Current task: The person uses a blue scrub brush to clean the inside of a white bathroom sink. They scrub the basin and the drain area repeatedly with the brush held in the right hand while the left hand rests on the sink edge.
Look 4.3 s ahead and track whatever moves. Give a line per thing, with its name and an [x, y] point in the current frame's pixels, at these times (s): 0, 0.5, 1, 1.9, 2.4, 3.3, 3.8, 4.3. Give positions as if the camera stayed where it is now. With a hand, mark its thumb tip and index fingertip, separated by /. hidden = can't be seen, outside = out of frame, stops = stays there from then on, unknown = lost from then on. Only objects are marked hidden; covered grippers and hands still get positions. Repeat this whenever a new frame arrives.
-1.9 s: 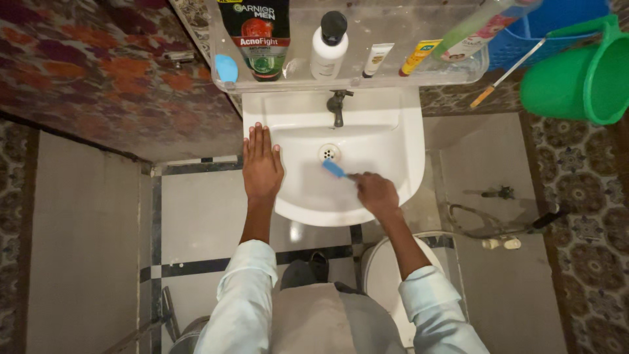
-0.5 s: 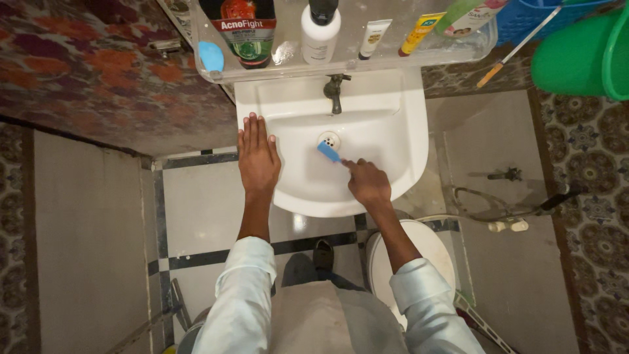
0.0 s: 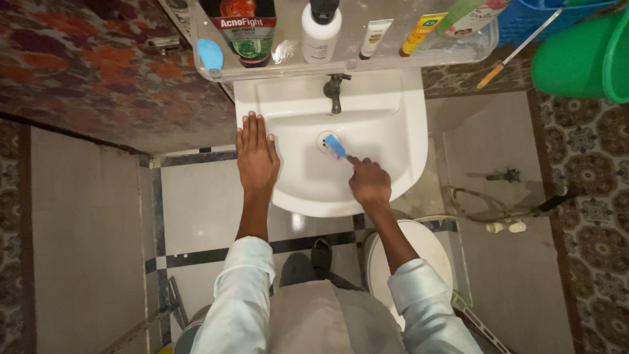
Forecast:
blue scrub brush: [343, 154] [340, 156] [328, 165] [324, 172] [332, 167] stops
right hand: [358, 173]/[350, 156] [355, 173]/[346, 156] [349, 178]/[335, 164] [347, 183]/[331, 173] [349, 179]/[340, 170] [351, 177]/[343, 169] [350, 176]/[338, 165] [351, 176]/[342, 168]

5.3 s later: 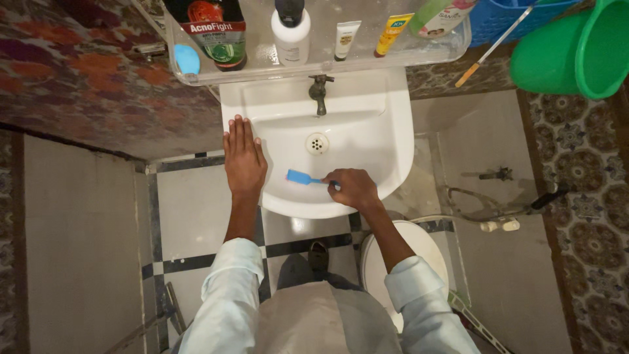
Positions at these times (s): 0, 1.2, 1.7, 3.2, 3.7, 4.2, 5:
blue scrub brush: [312, 180] [348, 146] [329, 166] [344, 170] [377, 139] [366, 163] [416, 137]
right hand: [331, 187]/[325, 182] [365, 163]/[358, 152] [352, 178]/[340, 168] [371, 180]/[355, 173] [392, 165]/[385, 145] [380, 185]/[372, 168] [416, 170]/[420, 147]

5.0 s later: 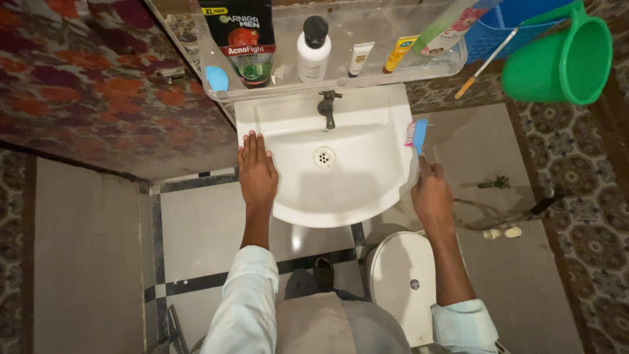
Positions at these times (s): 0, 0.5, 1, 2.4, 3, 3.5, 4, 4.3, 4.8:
blue scrub brush: [419, 147] [407, 129] [404, 116] [412, 128] [410, 130] [416, 168] [409, 154] [410, 139] [408, 115]
right hand: [421, 177]/[422, 155] [413, 156]/[411, 139] [410, 146]/[407, 128] [421, 149]/[417, 136] [418, 154]/[415, 138] [425, 191]/[422, 177] [418, 179]/[416, 162] [419, 162]/[415, 148] [416, 137]/[413, 124]

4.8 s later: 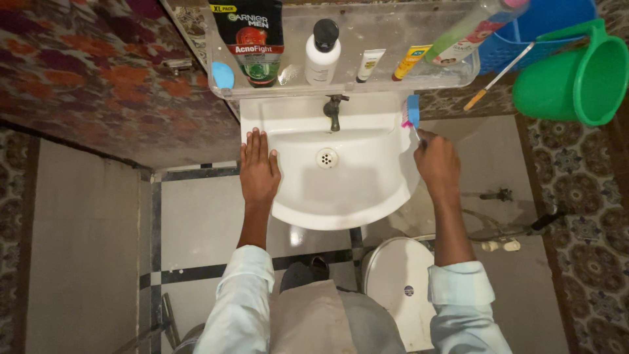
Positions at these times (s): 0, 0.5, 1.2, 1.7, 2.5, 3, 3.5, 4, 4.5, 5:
blue scrub brush: [415, 121] [410, 112] [411, 109] [419, 126] [420, 152] [421, 170] [420, 188] [422, 185] [420, 172] [419, 158]
right hand: [421, 143]/[419, 130] [416, 133]/[413, 116] [418, 130]/[423, 128] [427, 149]/[424, 134] [429, 177]/[427, 161] [429, 194]/[429, 179] [429, 213]/[427, 198] [432, 210]/[431, 197] [429, 197]/[428, 184] [429, 180]/[426, 167]

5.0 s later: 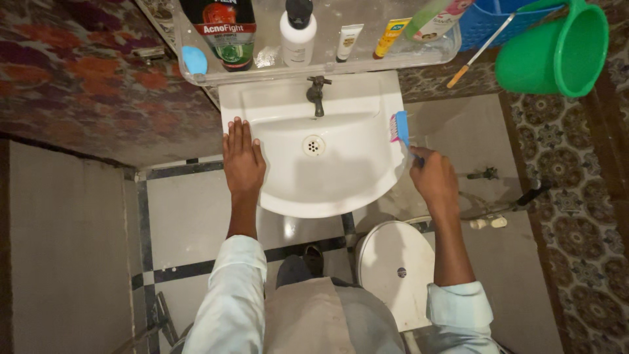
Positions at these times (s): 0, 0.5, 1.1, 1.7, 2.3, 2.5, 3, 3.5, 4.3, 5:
blue scrub brush: [405, 139] [403, 129] [388, 114] [388, 96] [402, 89] [402, 92] [401, 103] [403, 113] [404, 124] [404, 125]
right hand: [416, 160]/[413, 147] [413, 150]/[411, 137] [401, 137]/[398, 123] [398, 116]/[397, 103] [408, 109]/[416, 110] [409, 114]/[411, 104] [409, 125]/[408, 112] [410, 138]/[409, 123] [410, 150]/[411, 133] [409, 152]/[410, 135]

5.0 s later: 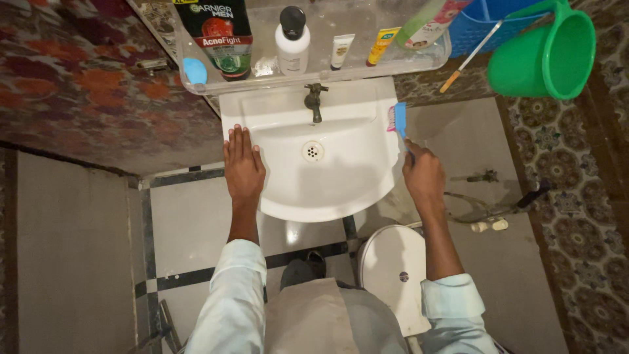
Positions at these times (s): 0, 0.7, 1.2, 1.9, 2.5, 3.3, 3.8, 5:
blue scrub brush: [402, 130] [402, 145] [403, 154] [403, 174] [400, 167] [390, 138] [392, 121] [388, 98]
right hand: [408, 156]/[408, 140] [408, 168]/[409, 152] [409, 178]/[410, 164] [410, 199]/[411, 184] [407, 192]/[407, 177] [398, 162]/[398, 146] [399, 145]/[399, 131] [395, 118]/[394, 104]

